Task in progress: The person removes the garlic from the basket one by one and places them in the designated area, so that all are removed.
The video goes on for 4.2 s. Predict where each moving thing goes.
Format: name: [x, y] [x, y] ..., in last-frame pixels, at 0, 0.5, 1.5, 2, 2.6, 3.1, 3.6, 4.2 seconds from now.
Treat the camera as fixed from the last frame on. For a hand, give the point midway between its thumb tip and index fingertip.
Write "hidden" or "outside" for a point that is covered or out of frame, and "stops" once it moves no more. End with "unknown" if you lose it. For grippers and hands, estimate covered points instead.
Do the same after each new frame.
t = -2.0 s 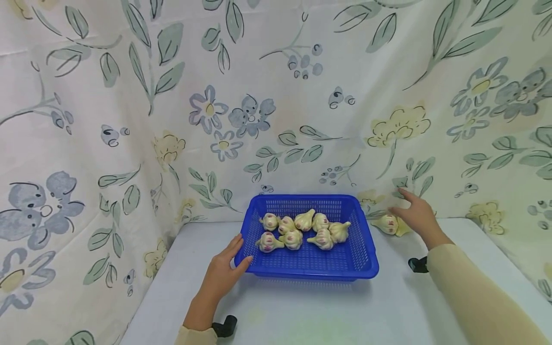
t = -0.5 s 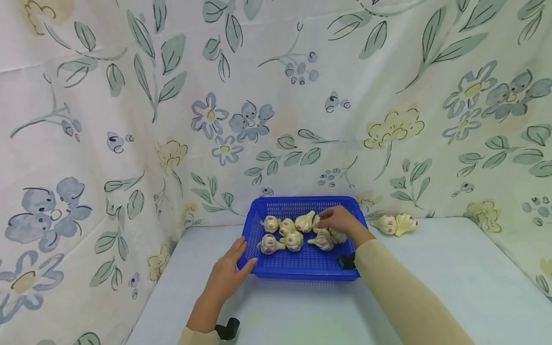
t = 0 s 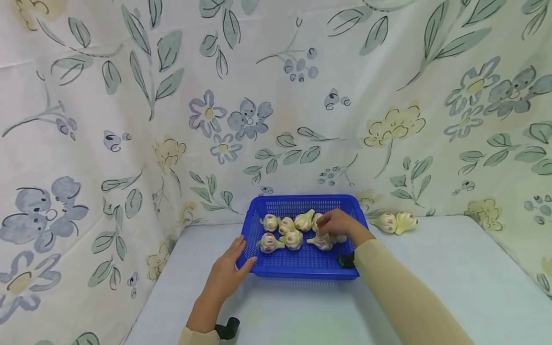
white garlic bulb: [323, 241] [320, 244] [317, 247] [317, 248] [314, 241] [316, 227] [332, 212] [386, 209]
right hand: [318, 231] [320, 238] [317, 248] [317, 250] [313, 244] [314, 228] [329, 214] [381, 208]

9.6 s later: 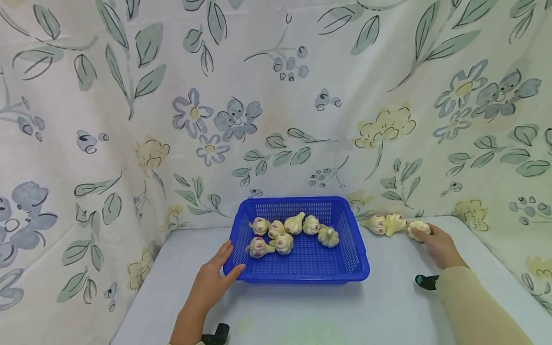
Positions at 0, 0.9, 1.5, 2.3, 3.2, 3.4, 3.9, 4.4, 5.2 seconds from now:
right hand: [424, 227] [424, 227] [427, 227] [425, 204] [318, 200] [301, 209] [282, 222] [283, 226] [282, 236]

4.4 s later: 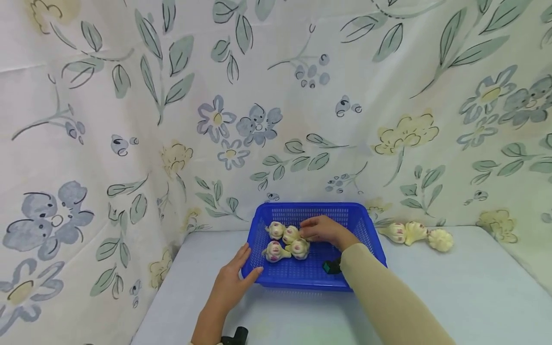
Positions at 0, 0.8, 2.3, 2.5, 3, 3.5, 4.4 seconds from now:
right hand: [300, 231] [299, 241] [299, 254] stops

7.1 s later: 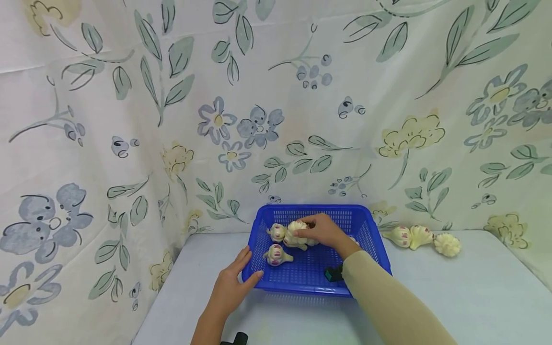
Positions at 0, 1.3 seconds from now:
white garlic bulb: [298, 232] [302, 218]
right hand: [294, 229] [299, 215]

